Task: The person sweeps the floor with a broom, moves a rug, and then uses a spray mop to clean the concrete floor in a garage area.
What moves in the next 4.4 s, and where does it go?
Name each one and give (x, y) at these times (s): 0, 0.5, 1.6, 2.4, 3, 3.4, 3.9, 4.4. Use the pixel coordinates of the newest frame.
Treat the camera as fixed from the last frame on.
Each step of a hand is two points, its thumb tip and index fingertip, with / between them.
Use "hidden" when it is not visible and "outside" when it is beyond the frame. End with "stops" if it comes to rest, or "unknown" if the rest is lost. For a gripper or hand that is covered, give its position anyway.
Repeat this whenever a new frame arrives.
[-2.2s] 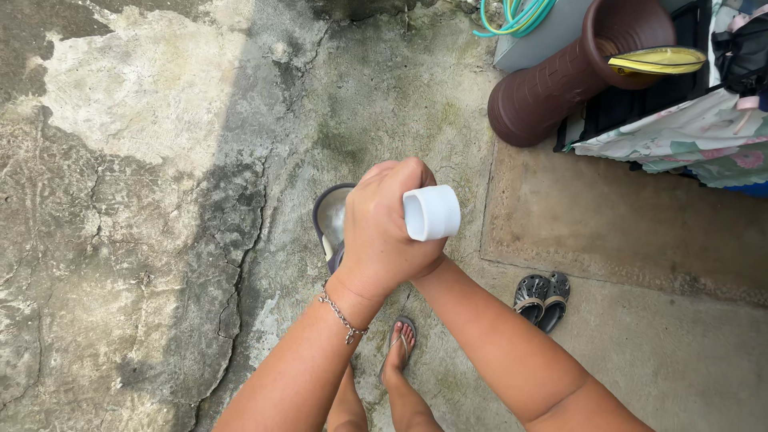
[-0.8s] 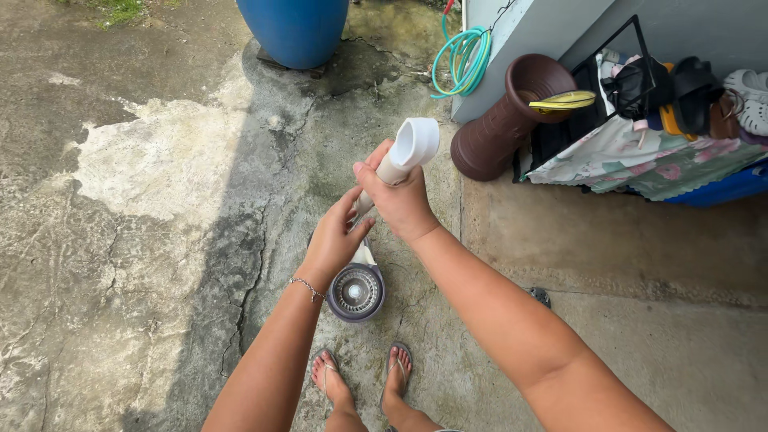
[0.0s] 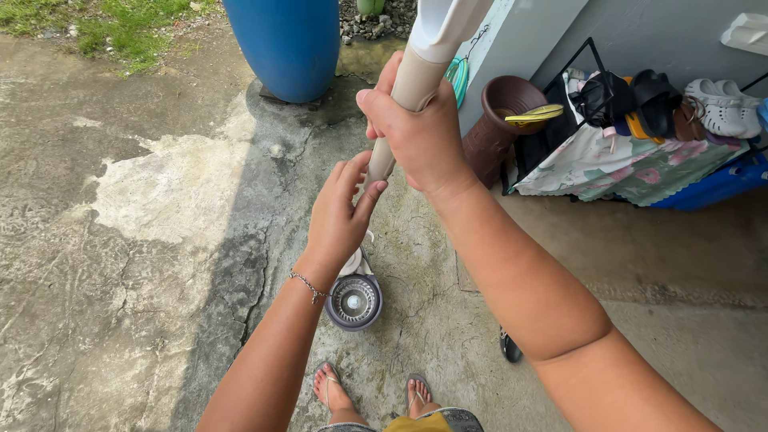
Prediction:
spin mop with beige handle: (384, 156) (419, 228) (372, 248) (382, 259) (362, 259) (353, 281) (370, 255) (369, 268)
left hand: (386, 184)/(372, 152) (415, 243)/(397, 216) (412, 274)/(360, 211) (390, 296)/(330, 228) (368, 314)/(307, 254) (352, 320)/(296, 269) (316, 298)/(310, 264) (317, 304)/(317, 274)
right hand: (364, 94)/(384, 103) (406, 182)/(422, 185) (359, 249)/(351, 241) (381, 228)/(394, 233) (337, 261)/(347, 266) (347, 246)/(364, 252) (347, 257)/(359, 264) (340, 271)/(353, 276)

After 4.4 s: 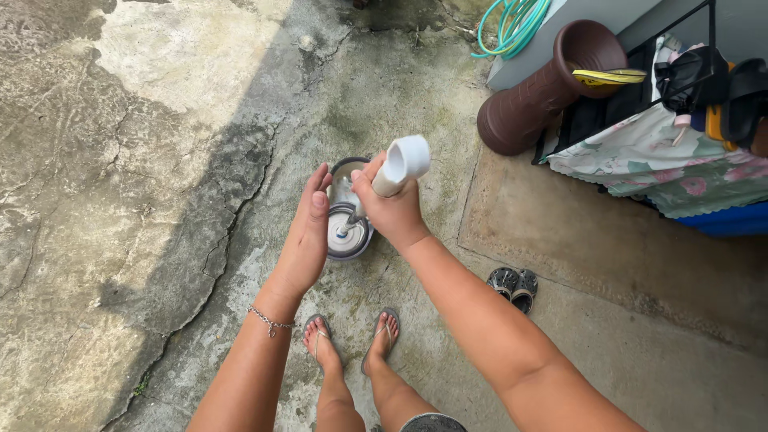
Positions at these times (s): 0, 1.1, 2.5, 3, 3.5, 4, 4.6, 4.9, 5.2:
spin mop with beige handle: (386, 181) (386, 188) (368, 228) (371, 227) (377, 205) (372, 193) (377, 234) (374, 195) (381, 210)
left hand: (320, 200)/(325, 172) (304, 211)/(315, 184) (309, 226)/(316, 199) (304, 234)/(312, 208) (288, 228)/(296, 206) (342, 234)/(325, 193) (326, 253)/(313, 202) (335, 248)/(319, 200) (336, 258)/(323, 212)
right hand: (353, 176)/(365, 185) (405, 138)/(416, 152) (341, 223)/(353, 227) (340, 223)/(352, 229) (346, 196)/(359, 205) (339, 190)/(353, 194) (347, 219)/(360, 225) (351, 183)/(361, 194) (353, 205)/(367, 211)

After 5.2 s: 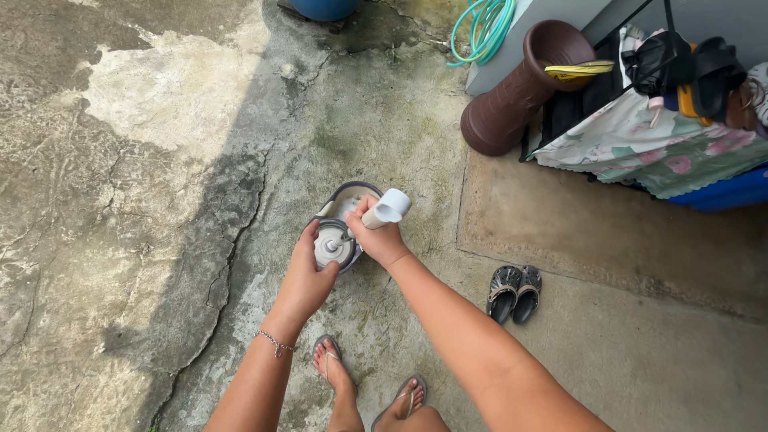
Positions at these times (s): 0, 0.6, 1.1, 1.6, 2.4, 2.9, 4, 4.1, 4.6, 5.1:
spin mop with beige handle: (374, 217) (403, 195) (623, 208) outside outside outside outside outside outside outside
left hand: (336, 268)/(318, 226) (384, 235)/(365, 195) (491, 254)/(468, 215) (663, 304)/(649, 288) outside outside outside outside outside outside
right hand: (347, 216)/(361, 220) (431, 128)/(446, 139) outside outside outside outside outside outside outside outside

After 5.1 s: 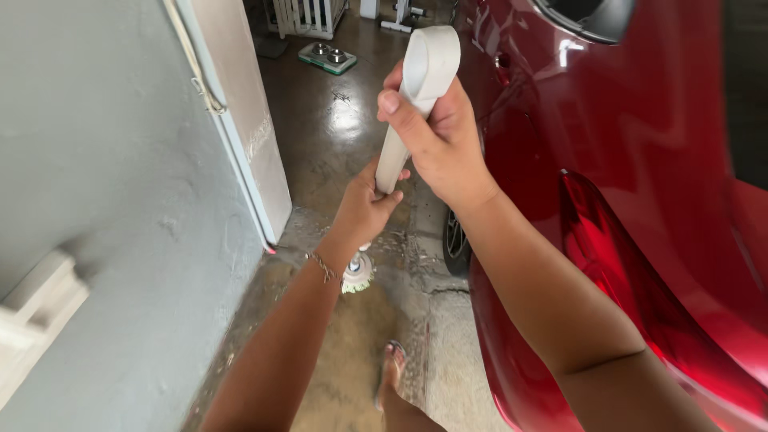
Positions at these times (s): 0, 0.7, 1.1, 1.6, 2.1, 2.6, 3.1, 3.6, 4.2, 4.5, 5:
spin mop with beige handle: (389, 170) (353, 79) (340, 93) (333, 92) (319, 84) (255, 70) (302, 48) (283, 71) (246, 36) (241, 42) (240, 2)
left hand: (400, 192)/(402, 164) (358, 110)/(356, 95) (343, 112)/(344, 105) (357, 106)/(354, 99) (344, 91)/(339, 83) (285, 87)/(269, 82) (323, 57)/(303, 51) (306, 69)/(287, 67) (256, 34)/(250, 41) (268, 46)/(248, 47) outside
right hand: (387, 98)/(393, 90) (346, 39)/(349, 27) (356, 78)/(354, 80) (365, 86)/(359, 86) (350, 79)/(340, 81) (286, 71)/(274, 75) (331, 20)/(318, 27) (302, 55)/(305, 61) (270, 17)/(263, 25) (265, 34)/(253, 40) outside

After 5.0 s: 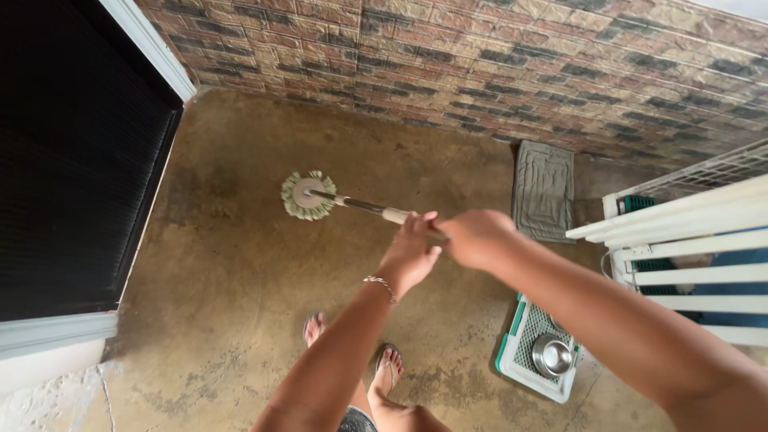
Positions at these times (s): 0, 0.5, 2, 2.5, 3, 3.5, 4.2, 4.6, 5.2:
spin mop with beige handle: (382, 211) (261, 120) (288, 217) (465, 148) (380, 104) (415, 74) (350, 71) (531, 134) (524, 157)
left hand: (438, 248)/(431, 212) (309, 184)/(283, 159) (339, 208)/(339, 212) (511, 162)/(501, 157) (419, 127)/(414, 126) (471, 88)/(464, 86) (376, 102)/(366, 100) (565, 169)/(560, 163) (536, 189)/(532, 183)
right hand: (449, 248)/(436, 230) (311, 161)/(295, 140) (372, 211)/(347, 209) (563, 155)/(554, 144) (461, 99)/(459, 101) (501, 50)/(496, 62) (401, 83)/(402, 85) (645, 144)/(640, 155) (623, 161)/(611, 180)

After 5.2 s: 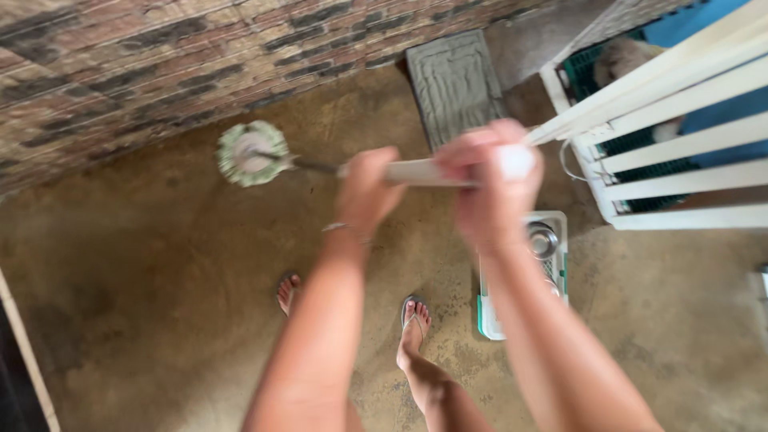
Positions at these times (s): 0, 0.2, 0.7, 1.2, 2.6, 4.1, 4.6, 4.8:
spin mop with beige handle: (342, 170) (289, 205) (419, 205) (97, 313) (99, 389) outside outside outside
left hand: (404, 178)/(394, 173) (351, 203)/(342, 205) (511, 196)/(506, 197) (190, 279)/(181, 286) (186, 327)/(183, 333) outside (445, 382)/(439, 386) (522, 384)/(514, 381)
right hand: (470, 139)/(467, 175) (382, 203)/(388, 213) (750, 133)/(695, 165) (160, 278)/(175, 298) (136, 339)/(164, 353) outside outside outside

